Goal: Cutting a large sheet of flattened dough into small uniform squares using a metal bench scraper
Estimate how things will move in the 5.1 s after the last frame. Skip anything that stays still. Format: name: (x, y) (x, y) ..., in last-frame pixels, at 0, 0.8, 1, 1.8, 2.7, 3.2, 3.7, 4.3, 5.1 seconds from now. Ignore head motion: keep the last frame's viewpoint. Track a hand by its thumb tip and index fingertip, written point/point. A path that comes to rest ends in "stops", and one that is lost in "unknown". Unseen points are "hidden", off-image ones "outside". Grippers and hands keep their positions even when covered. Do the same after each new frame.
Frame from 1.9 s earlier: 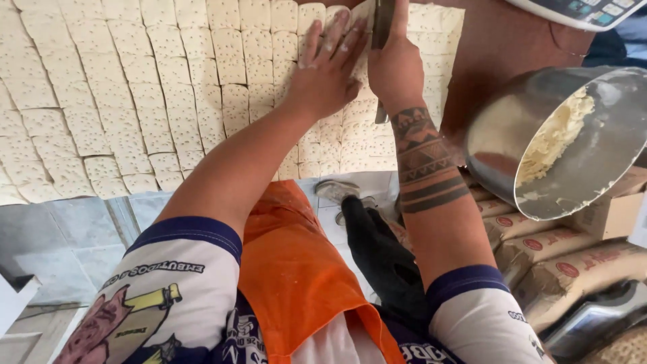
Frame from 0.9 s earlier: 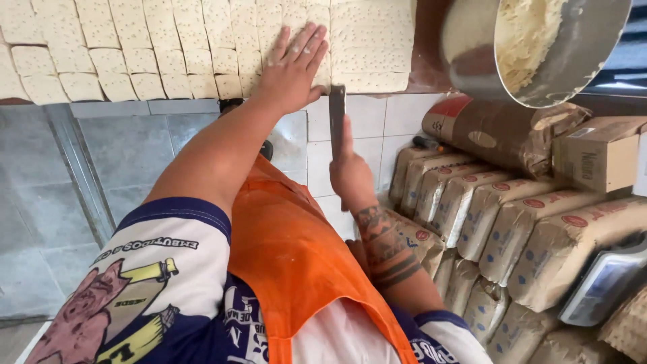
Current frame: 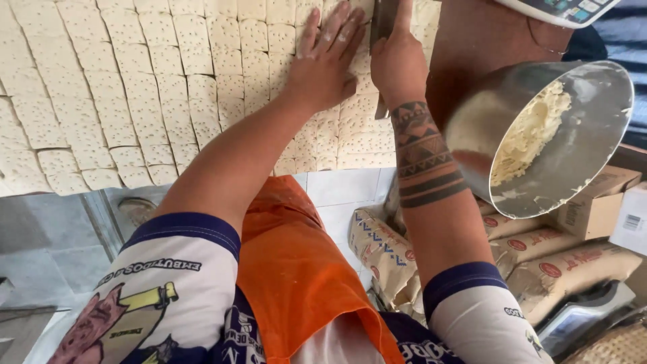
metal cleaver: (383, 22) (369, 139) (363, 167) (411, 56) (397, 80) (386, 156) (382, 197) (430, 46) (418, 69)
left hand: (355, 78)/(367, 23) (352, 164)/(355, 121) (350, 159)/(353, 125) (381, 63)/(391, 15) (366, 97)/(381, 56) (372, 159)/(377, 120) (376, 159)/(380, 122) (408, 61)/(419, 13) (407, 56)/(399, 24)
right hand: (389, 44)/outside (369, 176)/(389, 130) (362, 205)/(376, 166) (408, 108)/(435, 52) (394, 128)/(417, 75) (383, 195)/(400, 153) (381, 230)/(397, 197) (428, 84)/(460, 27) (416, 104)/(442, 49)

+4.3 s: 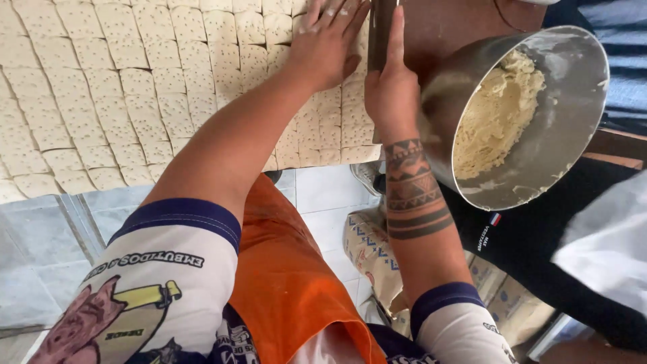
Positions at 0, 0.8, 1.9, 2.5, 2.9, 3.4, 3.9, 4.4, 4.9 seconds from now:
metal cleaver: (380, 35) (372, 61) (368, 144) (365, 187) (371, 177) (382, 228) (372, 245) (377, 214) (375, 208)
small dough square: hidden hidden hidden (347, 169) (347, 169) (358, 170) (369, 171) (380, 172) (394, 157)
left hand: (361, 54)/(366, 1) (362, 49)/(351, 17) (358, 151)/(361, 112) (360, 151)/(361, 111) (362, 155)/(365, 115) (346, 175)/(373, 175) (349, 170)/(357, 169) (364, 169)/(377, 163) (379, 155)/(393, 144)
right hand: (384, 76)/(408, 12) (375, 99)/(394, 38) (370, 183)/(386, 137) (365, 224)/(381, 190) (373, 214)/(388, 176) (374, 260)/(399, 233) (363, 274)/(386, 249) (362, 237)/(364, 228) (362, 233)/(363, 224)

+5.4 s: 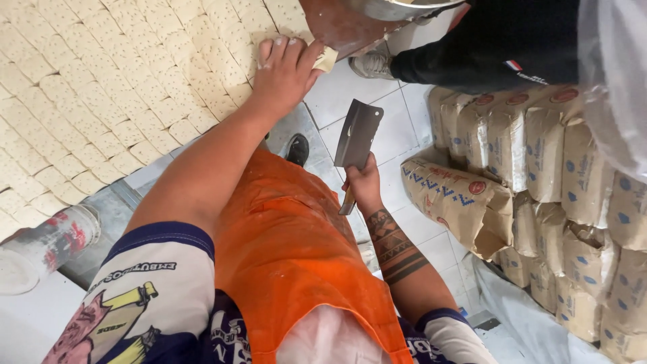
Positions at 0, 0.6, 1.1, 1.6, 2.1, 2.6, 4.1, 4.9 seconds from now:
metal cleaver: (358, 135) (356, 141) (359, 146) (358, 147) (357, 150) (356, 147) outside outside
small dough square: (326, 60) (327, 57) (321, 52) (307, 56) (311, 62) (313, 61) (297, 56) (297, 56)
left hand: (322, 66)/(318, 43) (309, 68)/(331, 63) (312, 63)/(316, 55) (297, 51)/(299, 50) (298, 63)/(298, 52) (308, 74)/(319, 50) outside (293, 35)/outside
right hand: (351, 167)/(353, 158) (350, 173)/(352, 162) (352, 177)/(356, 166) (350, 177)/(354, 167) (350, 178)/(353, 170) (350, 179)/(353, 170) outside (310, 21)/outside

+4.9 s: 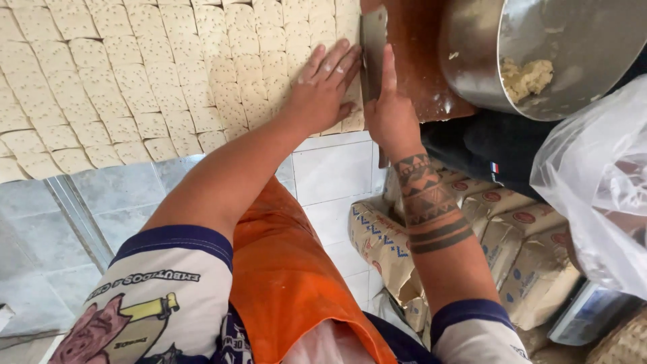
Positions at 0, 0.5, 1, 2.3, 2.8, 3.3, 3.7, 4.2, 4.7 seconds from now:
metal cleaver: (373, 56) (371, 92) (370, 105) (409, 191) (450, 169) (532, 198) (423, 164) (341, 145) (153, 209)
thin strip of dough trimming: hidden hidden (364, 48) (384, 55) (411, 33) (392, 114) (375, 189) (239, 286) outside
left hand: (357, 105)/(360, 57) (356, 102)/(359, 55) (359, 120)/(360, 75) (380, 7)/(378, 21) (390, 56)/(401, 26) (384, 13)/outside (386, 130)/(377, 164) (244, 256)/(245, 281) (106, 337)/(126, 351)
right hand: (379, 104)/(395, 47) (374, 136)/(390, 87) (372, 149)/(388, 103) (400, 224)/(426, 201) (442, 202)/(464, 176) outside (522, 161)/(508, 143) (362, 173)/(361, 137) (191, 230)/(165, 187)

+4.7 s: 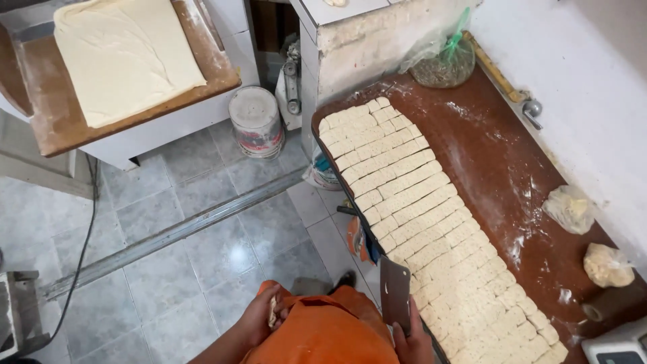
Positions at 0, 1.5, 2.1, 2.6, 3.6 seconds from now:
metal cleaver: (395, 293) (409, 165) (446, 195) (451, 198) (365, 157)
small dough scrap: (373, 105) (373, 105) (391, 133) (341, 107) hidden
rounded dough corner piece: (326, 127) (326, 127) (326, 127) (326, 127) (308, 101)
left hand: (281, 285)/(277, 304) outside (394, 131)/(394, 125) (348, 105)/(350, 107) (309, 102)/(312, 97)
right hand: (397, 322)/(412, 297) (394, 175)/(409, 178) (434, 205)/(445, 207) (439, 212)/(447, 210) (349, 165)/(364, 170)

